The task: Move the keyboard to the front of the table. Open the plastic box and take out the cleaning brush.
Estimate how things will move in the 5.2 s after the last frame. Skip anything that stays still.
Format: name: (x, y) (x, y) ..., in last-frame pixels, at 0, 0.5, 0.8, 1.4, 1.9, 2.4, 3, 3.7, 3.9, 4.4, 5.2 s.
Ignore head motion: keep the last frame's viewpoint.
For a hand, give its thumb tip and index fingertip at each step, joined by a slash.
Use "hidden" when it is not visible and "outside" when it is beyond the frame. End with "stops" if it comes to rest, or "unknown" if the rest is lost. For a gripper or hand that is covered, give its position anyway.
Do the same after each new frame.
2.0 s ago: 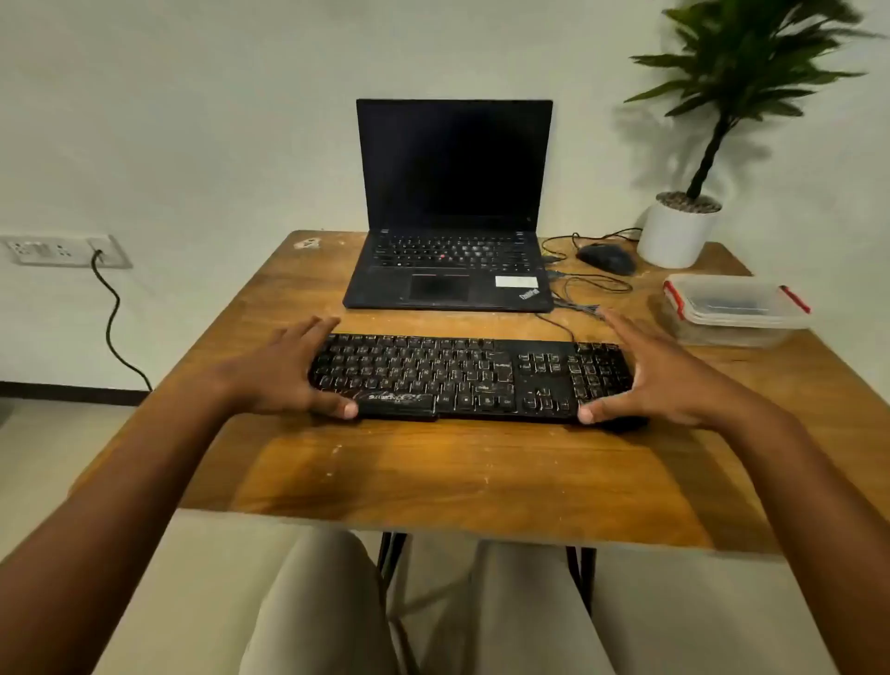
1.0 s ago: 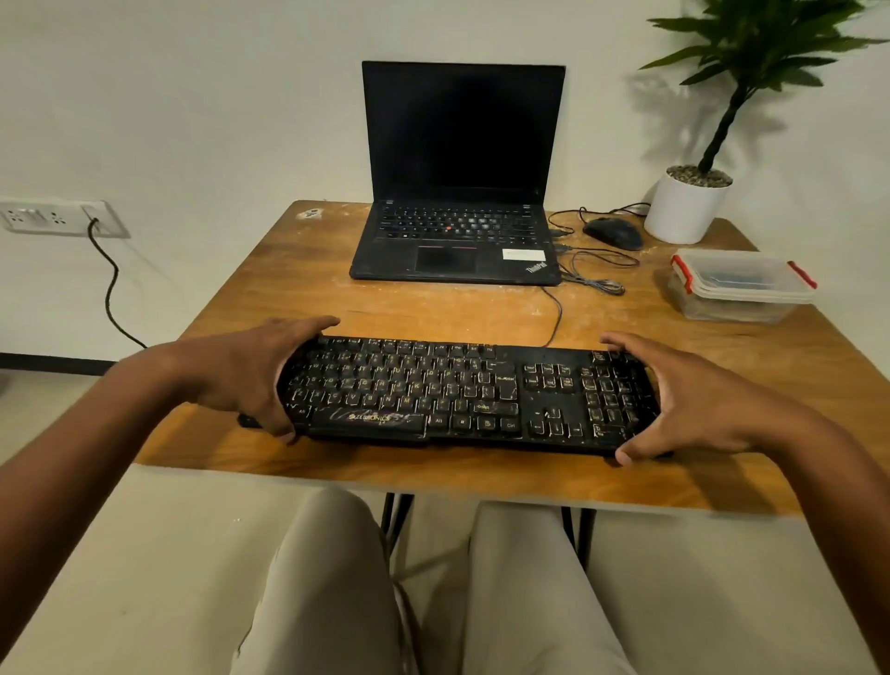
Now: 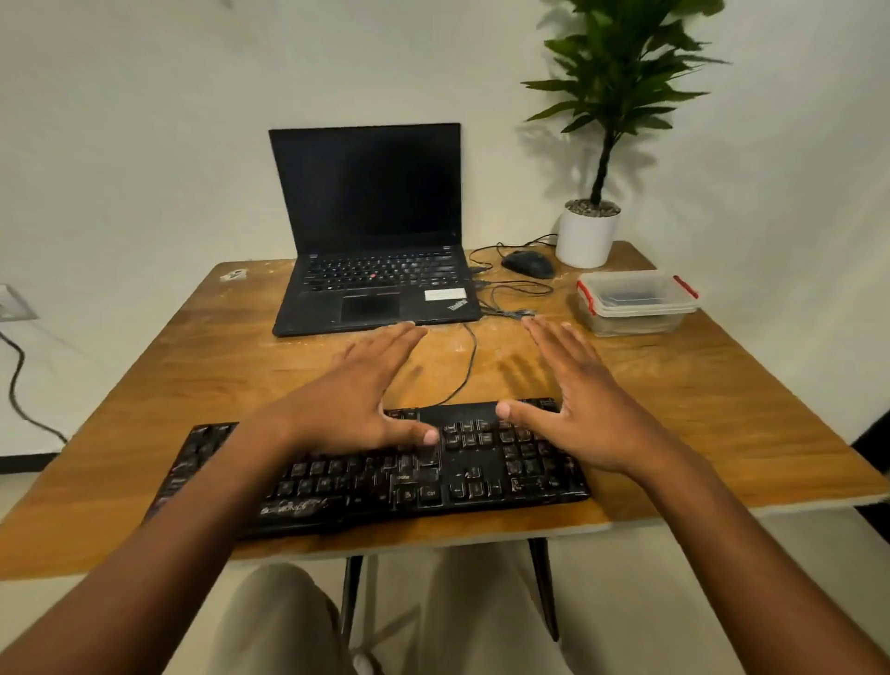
clear plastic box with red latches: (636, 310) (636, 310) (636, 310) (639, 316) (647, 322) (661, 351) (662, 351) (662, 351) (661, 351) (661, 351) (671, 344)
translucent plastic lid: (637, 291) (637, 291) (637, 291) (641, 296) (651, 302) (665, 331) (666, 330) (666, 330) (665, 330) (665, 330) (670, 324)
black cleaning brush: hidden (643, 293) (643, 293) (635, 300) (642, 307) (655, 338) stops
left hand: (443, 436)/(428, 321) (595, 378)/(578, 295) (627, 345)/(612, 274) (606, 278)/(582, 283) (606, 289)/(595, 297) (620, 318)/(607, 325) (617, 316)/(605, 340) (626, 320)/(604, 309) (629, 323)/(608, 312) (627, 320)/(610, 313) (658, 358)/(621, 305)
right hand: (499, 406)/(528, 312) (628, 349)/(661, 288) (641, 322)/(670, 272) (684, 277)/(685, 282) (693, 286)/(691, 291) (710, 316)/(709, 321) (712, 314)/(715, 324) (712, 316)/(716, 325) (715, 315)/(718, 325) (712, 338)/(714, 344) (712, 315)/(720, 318)

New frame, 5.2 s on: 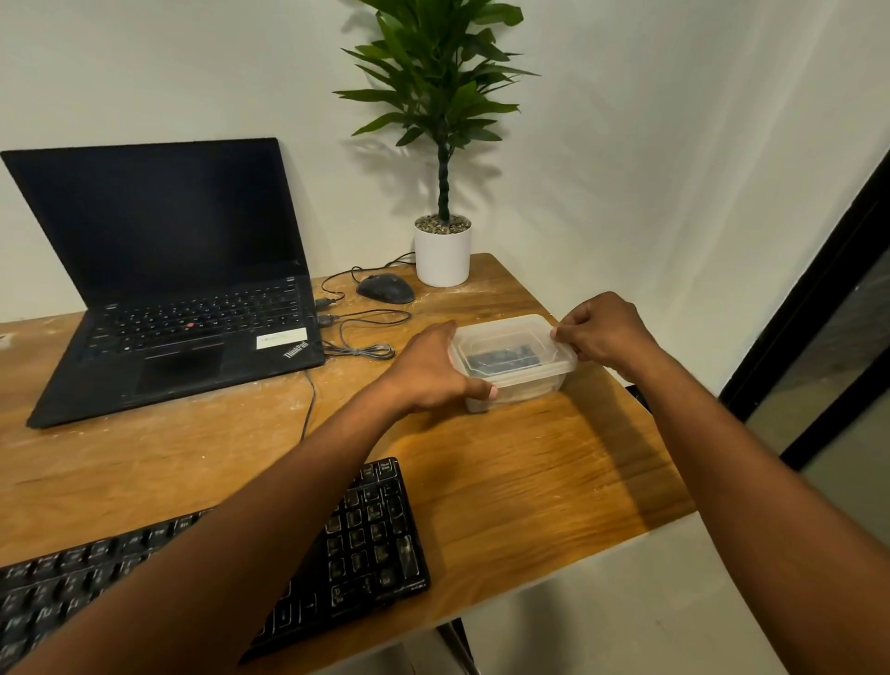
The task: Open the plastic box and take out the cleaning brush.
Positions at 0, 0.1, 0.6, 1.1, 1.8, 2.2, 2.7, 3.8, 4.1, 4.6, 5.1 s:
translucent plastic lid: (510, 348) (513, 344) (567, 367) (611, 455) (603, 478) (586, 477) stops
black cleaning brush: (502, 359) (502, 359) (502, 359) (502, 359) (502, 359) (502, 359) (500, 365) (448, 338) (391, 350) (315, 354) (270, 360)
left hand: (496, 392)/(460, 333) (497, 388)/(461, 329) (555, 416)/(494, 331) (601, 515)/(541, 417) (577, 483)/(528, 381) (513, 404)/(475, 326) (481, 364)/(460, 316) (399, 342)/(401, 325) (353, 353)/(372, 360) (279, 376)/(297, 376) (238, 382)/(253, 384)
right hand: (552, 331)/(561, 333) (554, 326)/(561, 327) (611, 344)/(613, 346) (654, 422)/(655, 421) (607, 406)/(619, 388) (509, 357)/(509, 326) (517, 369)/(497, 343) (467, 358)/(436, 311) (414, 373)/(364, 326) (346, 373)/(313, 290) (265, 358)/(263, 348)

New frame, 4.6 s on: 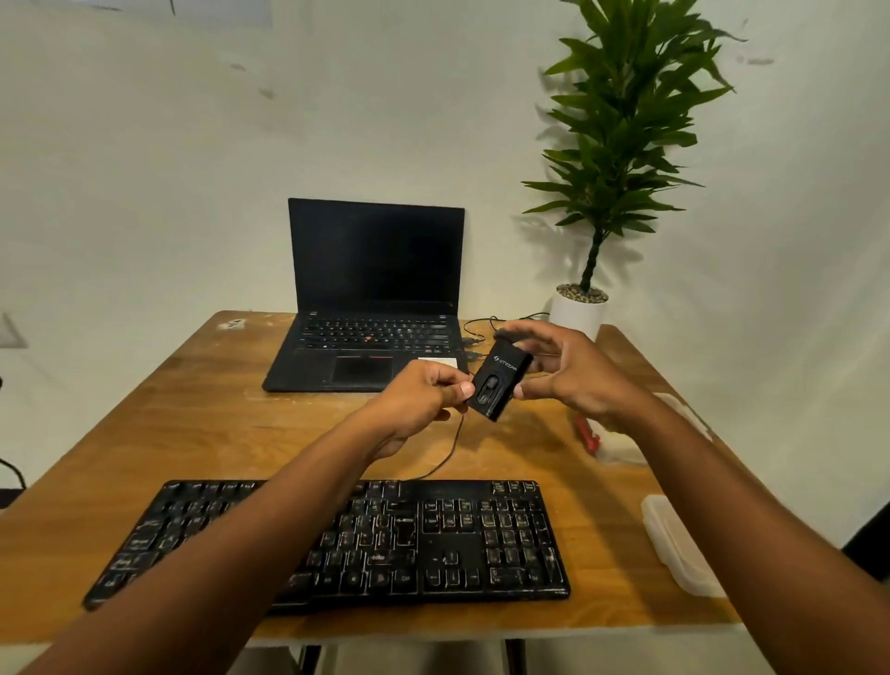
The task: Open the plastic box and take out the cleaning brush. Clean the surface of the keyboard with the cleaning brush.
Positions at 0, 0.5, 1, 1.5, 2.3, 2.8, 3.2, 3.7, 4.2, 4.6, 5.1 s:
black cleaning brush: (498, 379) (462, 375) (448, 382) (441, 388) (372, 406) (273, 425) (191, 428) (188, 437) (192, 438) (170, 437) (178, 431)
left hand: (466, 389)/(476, 393) (435, 387)/(442, 391) (421, 392)/(424, 390) (415, 395)/(415, 391) (329, 418)/(339, 406) (171, 506)/(168, 442) (137, 618)/(156, 468) (133, 621)/(168, 478) (140, 619)/(178, 468) stops
right hand: (520, 398)/(506, 329) (462, 373)/(456, 365) (439, 386)/(437, 369) (425, 403)/(429, 379) (355, 420)/(376, 380) (260, 441)/(268, 406) (186, 450)/(183, 383) (186, 463)/(152, 397) (188, 465)/(157, 402) (166, 464)/(146, 399) (171, 459)/(155, 393)

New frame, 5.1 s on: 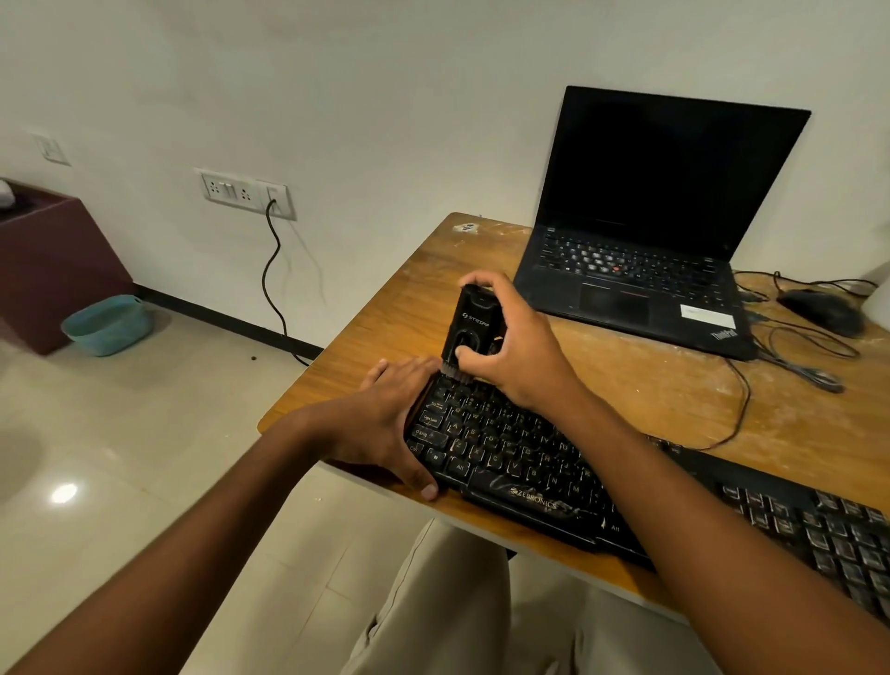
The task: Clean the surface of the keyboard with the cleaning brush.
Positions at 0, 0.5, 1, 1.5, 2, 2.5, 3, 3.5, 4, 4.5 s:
black cleaning brush: (471, 328) (473, 326) (521, 333) (498, 330) (495, 327) (513, 326) (541, 351) (492, 364) (488, 361) (487, 355)
right hand: (460, 354)/(461, 286) (460, 352)/(463, 283) (503, 361)/(507, 290) (487, 361)/(478, 288) (480, 357)/(477, 284) (497, 355)/(491, 282) (529, 380)/(513, 309) (483, 392)/(463, 326) (479, 391)/(460, 325) (478, 385)/(463, 317)

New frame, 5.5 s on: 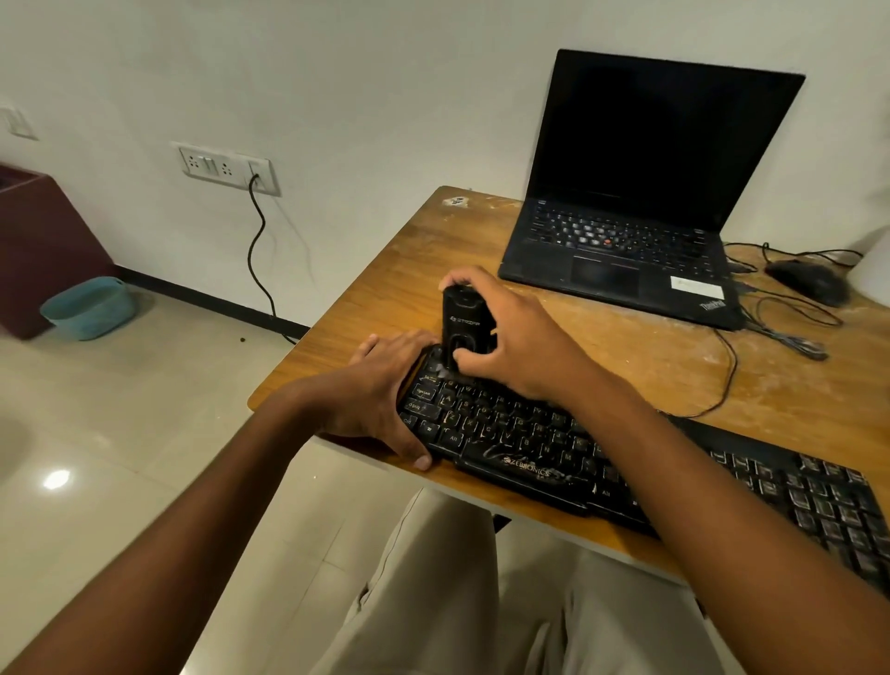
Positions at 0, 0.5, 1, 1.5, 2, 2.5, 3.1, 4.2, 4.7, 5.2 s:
black cleaning brush: (467, 328) (471, 327) (468, 326) (462, 309) (471, 348) (461, 347) (476, 347) (522, 355) (523, 350) (457, 343)
right hand: (458, 357)/(443, 288) (461, 356)/(450, 287) (459, 356)/(449, 287) (449, 338)/(447, 265) (463, 376)/(438, 311) (451, 374)/(431, 309) (468, 376)/(445, 310) (513, 385)/(486, 317) (516, 380)/(490, 313) (450, 374)/(425, 306)

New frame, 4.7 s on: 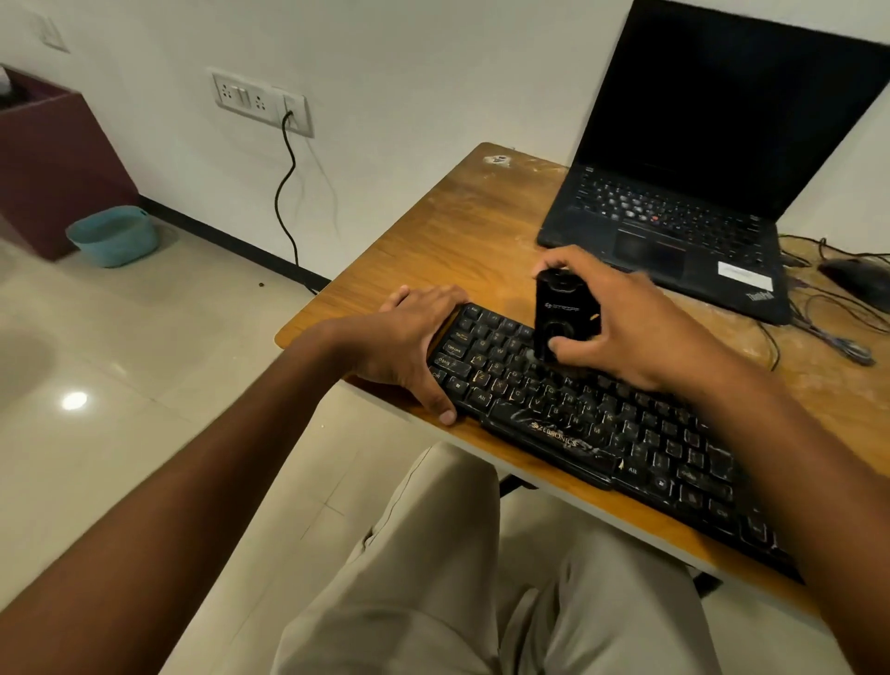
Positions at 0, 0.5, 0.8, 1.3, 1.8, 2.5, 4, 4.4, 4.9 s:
black cleaning brush: (565, 316) (496, 300) (482, 274) (509, 276) (538, 311) (486, 289) (536, 329) (509, 316) (511, 313)
left hand: (455, 416)/(477, 297) (457, 414)/(476, 298) (455, 410)/(476, 294) (455, 413)/(480, 298) (456, 413)/(476, 301) (441, 409)/(474, 302) (431, 406)/(480, 299) stops
right hand: (551, 347)/(535, 274) (484, 332)/(468, 258) (463, 302)/(462, 226) (491, 304)/(492, 227) (527, 341)/(509, 262) (469, 318)/(462, 241) (522, 359)/(498, 288) (493, 342)/(488, 270) (493, 339)/(490, 267)

